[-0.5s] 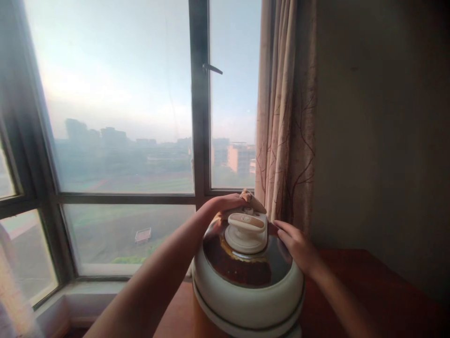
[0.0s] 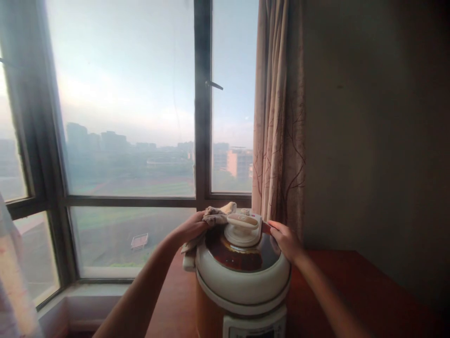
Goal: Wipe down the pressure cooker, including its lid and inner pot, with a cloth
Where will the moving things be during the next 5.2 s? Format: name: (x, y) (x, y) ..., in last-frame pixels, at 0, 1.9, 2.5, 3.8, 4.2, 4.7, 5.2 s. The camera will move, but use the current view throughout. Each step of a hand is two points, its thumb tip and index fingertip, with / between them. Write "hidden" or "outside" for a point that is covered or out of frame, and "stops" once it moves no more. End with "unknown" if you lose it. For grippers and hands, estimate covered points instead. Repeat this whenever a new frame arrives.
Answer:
cream patterned cloth: (212, 219) (214, 240) (224, 253) (217, 235) (204, 248) (223, 211) (217, 216)
left hand: (221, 224)/(225, 222) (214, 262)/(228, 239) (224, 289)/(241, 247) (221, 245)/(232, 231) (209, 263)/(220, 236) (232, 210)/(231, 208) (226, 219)/(227, 213)
right hand: (271, 228)/(266, 222) (263, 224)/(264, 222) (265, 223)/(264, 222) (264, 223)/(265, 221) (270, 226)/(264, 221) stops

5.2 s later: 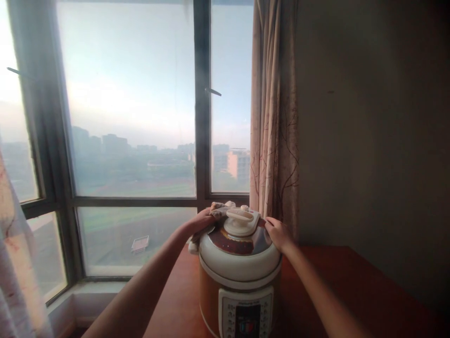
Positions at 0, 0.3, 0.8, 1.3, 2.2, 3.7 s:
cream patterned cloth: (217, 212) (206, 233) (202, 260) (197, 234) (253, 252) (220, 213)
left hand: (225, 215)/(225, 210) (207, 241)/(214, 224) (207, 283)/(206, 250) (206, 219)/(208, 219) (283, 290)/(282, 245) (225, 205)/(224, 205)
right hand: (266, 223)/(261, 221) (266, 223)/(262, 219) (285, 219)/(277, 220) (283, 225)/(274, 228) (285, 222)/(274, 229) (284, 220)/(273, 228)

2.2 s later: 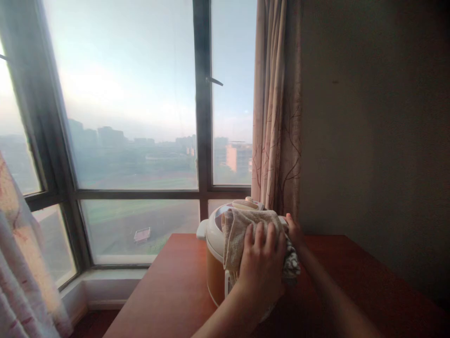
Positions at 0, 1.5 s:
cream patterned cloth: (257, 239) (223, 204)
left hand: (286, 273)/(285, 233) (229, 197)/(227, 196)

